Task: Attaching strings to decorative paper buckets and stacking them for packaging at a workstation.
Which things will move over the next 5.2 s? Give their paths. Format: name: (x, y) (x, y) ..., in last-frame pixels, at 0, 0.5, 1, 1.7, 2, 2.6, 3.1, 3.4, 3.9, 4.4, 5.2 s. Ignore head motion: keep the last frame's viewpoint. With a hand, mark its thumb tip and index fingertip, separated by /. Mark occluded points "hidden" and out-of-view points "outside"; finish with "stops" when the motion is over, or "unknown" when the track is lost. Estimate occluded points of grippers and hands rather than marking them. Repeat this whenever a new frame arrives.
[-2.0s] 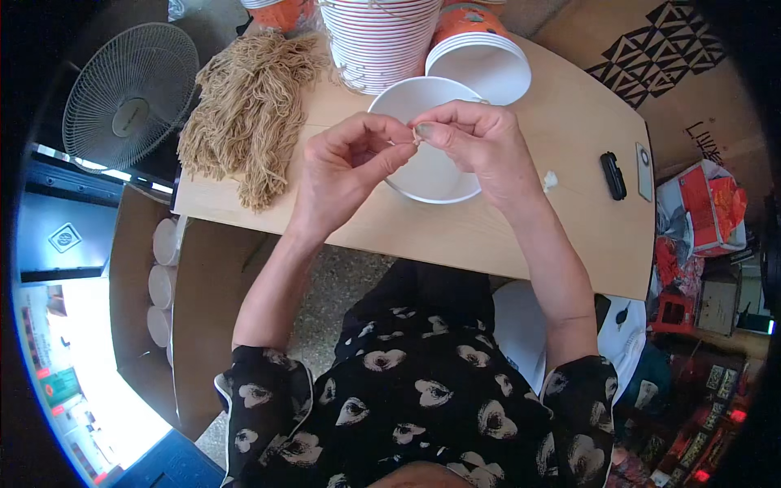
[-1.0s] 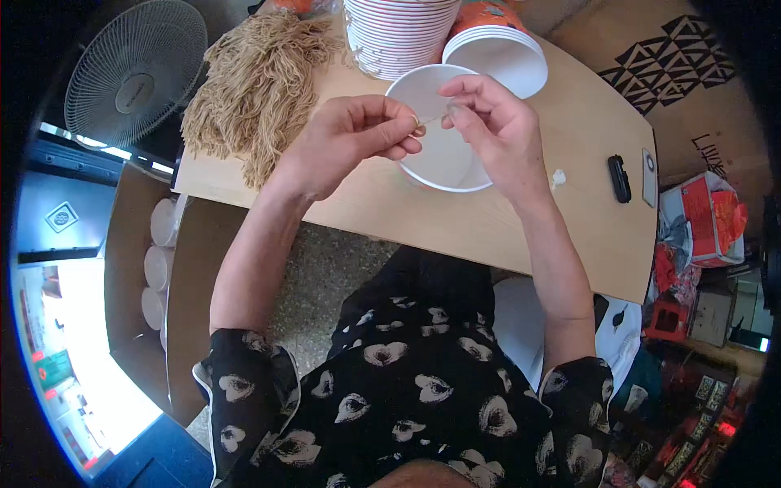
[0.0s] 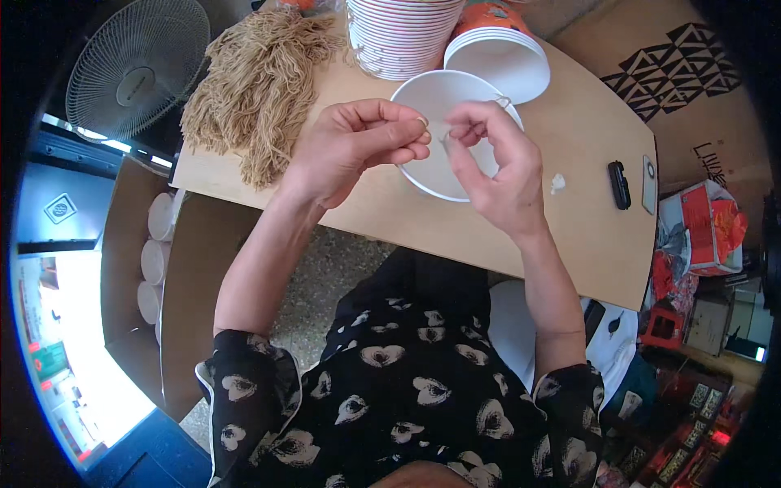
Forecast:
tan twine string: (439, 127) (472, 122) (466, 121) (464, 123) (437, 141) (435, 136) (434, 134) (434, 133) (432, 135) stops
left hand: (412, 124)/(419, 124) (412, 127)/(418, 126) (422, 135)/(428, 133) (431, 141)/(433, 141) (426, 135)/(426, 134) (424, 147)/(428, 135) (418, 140)/(422, 135) (423, 141)/(425, 135) (409, 133)/(418, 135) (415, 139)/(423, 140) (413, 139)/(423, 141)
right hand: (452, 137)/(457, 119) (476, 147)/(461, 143) (443, 155)/(449, 143) (445, 155)/(453, 151) (444, 148)/(444, 145) (443, 139)/(440, 146) (446, 138)/(438, 143) (446, 139)/(439, 143) (452, 133)/(438, 122) (437, 139)/(431, 128) (439, 140)/(431, 135)

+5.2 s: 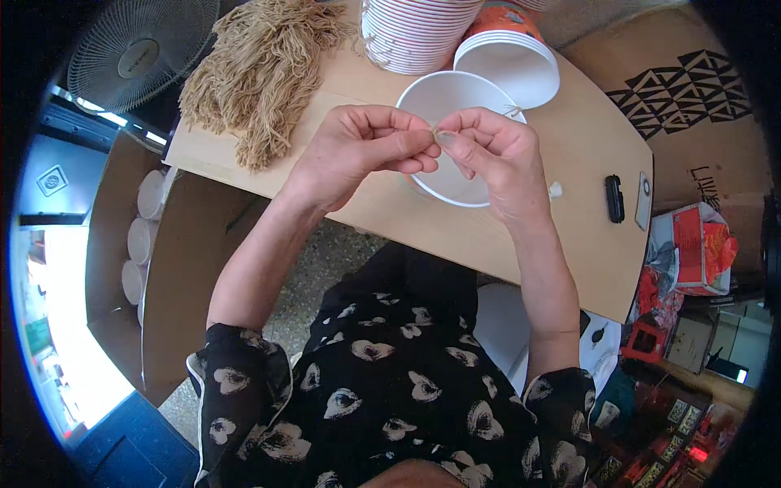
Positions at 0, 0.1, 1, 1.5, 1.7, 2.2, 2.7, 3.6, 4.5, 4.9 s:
tan twine string: (436, 132) (437, 133) (438, 139) (431, 143) (433, 146) (434, 144) (449, 145) (454, 144) (463, 125) (452, 128)
left hand: (422, 134)/(430, 136) (422, 133)/(430, 136) (428, 140)/(431, 128) (421, 145)/(422, 135) (422, 150)/(423, 141) (425, 149)/(425, 140) (426, 147)/(426, 140) (432, 147)/(435, 127) (446, 126)/(450, 130) (420, 127)/(425, 130)
right hand: (447, 137)/(439, 131) (453, 139)/(444, 133) (450, 142)/(445, 137) (443, 144)/(438, 136) (444, 148)/(441, 142) (447, 141)/(441, 134) (494, 124)/(496, 114) (468, 132)/(464, 136) (467, 111)/(467, 113) (467, 145)/(474, 147)

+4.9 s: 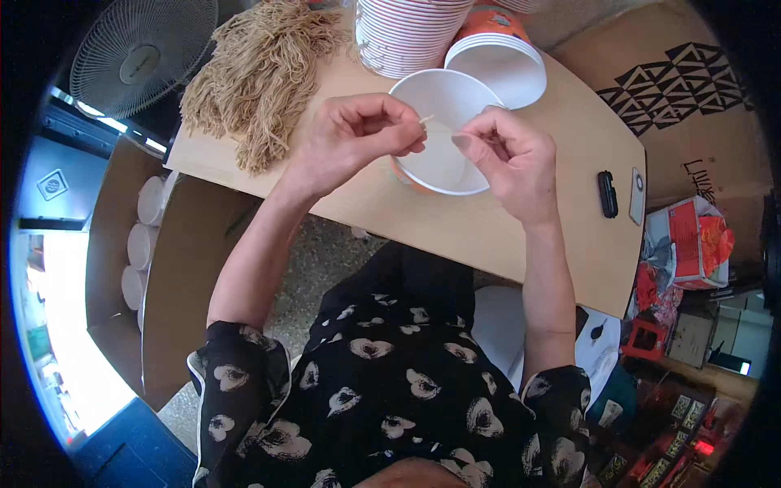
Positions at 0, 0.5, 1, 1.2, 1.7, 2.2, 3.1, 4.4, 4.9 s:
orange paper bucket with white inside: (447, 132) (448, 133) (457, 116) (455, 116) (521, 93) hidden outside outside outside
tan twine string: (442, 124) (470, 113) (490, 140) (457, 168) (581, 110) hidden hidden hidden hidden
left hand: (411, 125)/(416, 127) (389, 146)/(391, 137) (403, 163)/(412, 140) (395, 156)/(406, 145) (402, 77)/(410, 54) unknown
right hand: (456, 141)/(463, 143) (532, 102)/(525, 98) (555, 145)/(549, 139) (493, 197)/(496, 188) (504, 220)/(541, 177) unknown

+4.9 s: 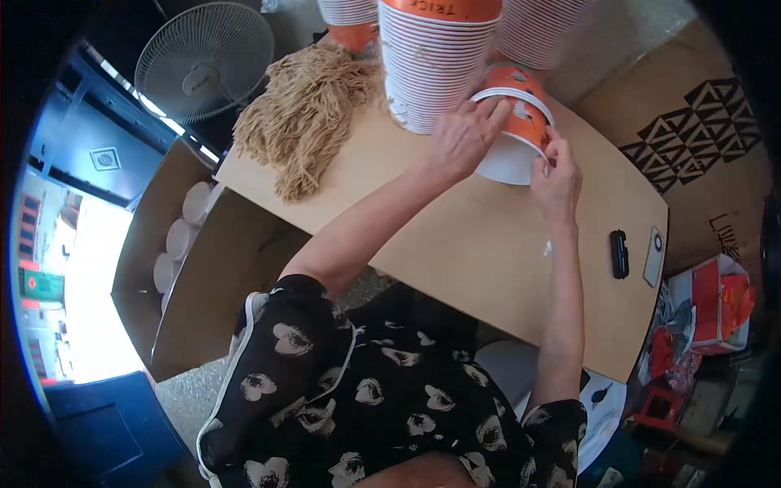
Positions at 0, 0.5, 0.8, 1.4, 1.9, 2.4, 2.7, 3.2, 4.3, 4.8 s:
orange paper bucket with white inside: (512, 144) (473, 222) (454, 199) (443, 195) stops
tan twine string: hidden hidden hidden hidden (355, 234) (406, 306) (436, 303) (437, 299) (452, 286) (436, 313)
left hand: (492, 124)/(499, 109) (350, 158)/(351, 149) (329, 128)/(325, 125) (338, 122)/(329, 122) (349, 243)/(343, 244) (385, 300)/(384, 300) (388, 305)/(387, 303) (387, 308)/(385, 303) (439, 289)/(447, 292) (407, 252)/(416, 235)
right hand: (541, 155)/(549, 149) (531, 200)/(540, 206) (507, 214)/(501, 229) (451, 269)/(437, 286) (405, 280)/(391, 275) (432, 323)/(424, 325) (508, 306)/(505, 304) (520, 289)/(517, 289) (455, 295)/(451, 281) (462, 301)/(454, 302)

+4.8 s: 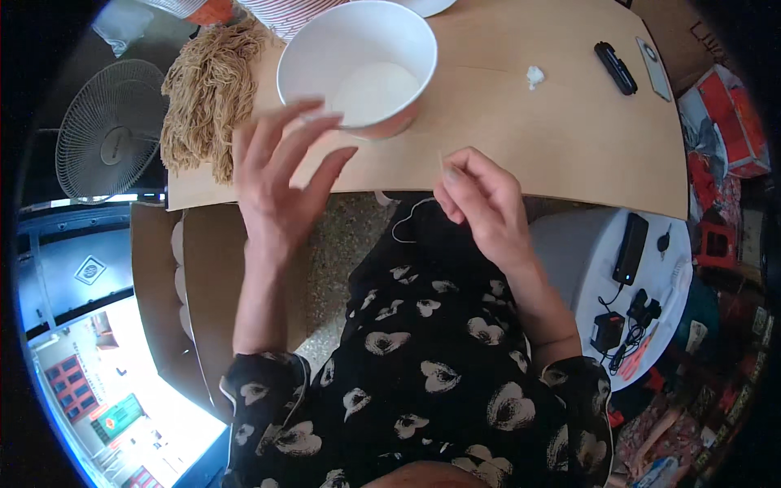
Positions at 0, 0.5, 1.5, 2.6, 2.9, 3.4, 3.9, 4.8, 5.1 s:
orange paper bucket with white inside: (359, 68) (357, 75) (343, 77) (337, 74) (305, 98) stops
tan twine string: (421, 204) (418, 226) (416, 212) (416, 202) (419, 158) (429, 173) (440, 162) (459, 103) (463, 113)
left hand: (346, 150)/(339, 121) (356, 129)/(354, 112) (352, 141)/(352, 122) (366, 115)/(373, 109) (369, 103)/(371, 98) (419, 122)/(438, 50) (422, 106)/(439, 74) (439, 90)/(446, 108) (436, 98)/(444, 108)
right hand: (445, 171)/(439, 179) (400, 149)/(404, 159) (398, 139)/(398, 144) (390, 125)/(386, 129) (421, 107)/(416, 101) (413, 98)/(410, 91) (442, 85)/(437, 84) (479, 102)/(475, 91) (485, 102)/(481, 101)

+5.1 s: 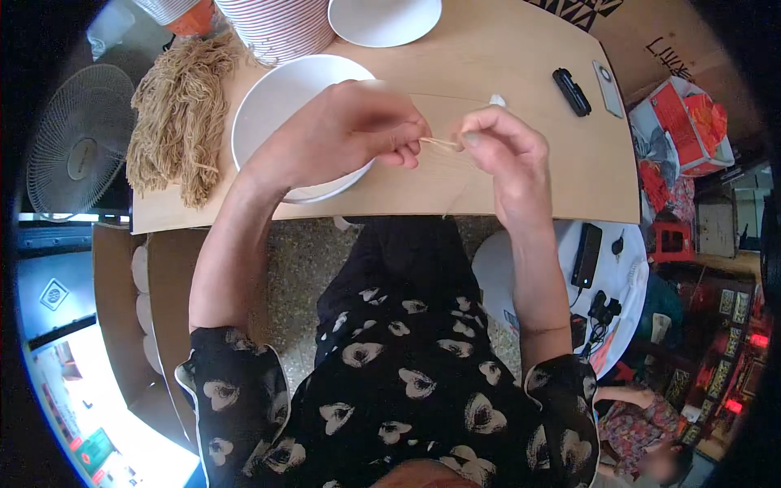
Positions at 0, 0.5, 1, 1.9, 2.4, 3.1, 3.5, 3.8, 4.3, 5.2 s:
tan twine string: (442, 144) (441, 142) (428, 142) (433, 149) (425, 128) (408, 125) (406, 126) (414, 121) (402, 134) (404, 126)
left hand: (418, 130)/(423, 139) (417, 127)/(419, 137) (415, 128)/(418, 137) (412, 141)/(410, 143) (409, 143)/(412, 141) (399, 135)/(404, 114) (392, 132)/(395, 127) (392, 132)/(395, 130) (387, 126)/(392, 124) (389, 132)/(394, 123)
right hand: (462, 135)/(457, 133) (468, 159)/(471, 148) (435, 160)/(442, 140) (453, 152)/(450, 151) (436, 122)/(431, 120) (415, 125)/(411, 130) (417, 125)/(415, 132) (431, 125)/(426, 123) (413, 147)/(422, 129) (408, 141)/(409, 139)

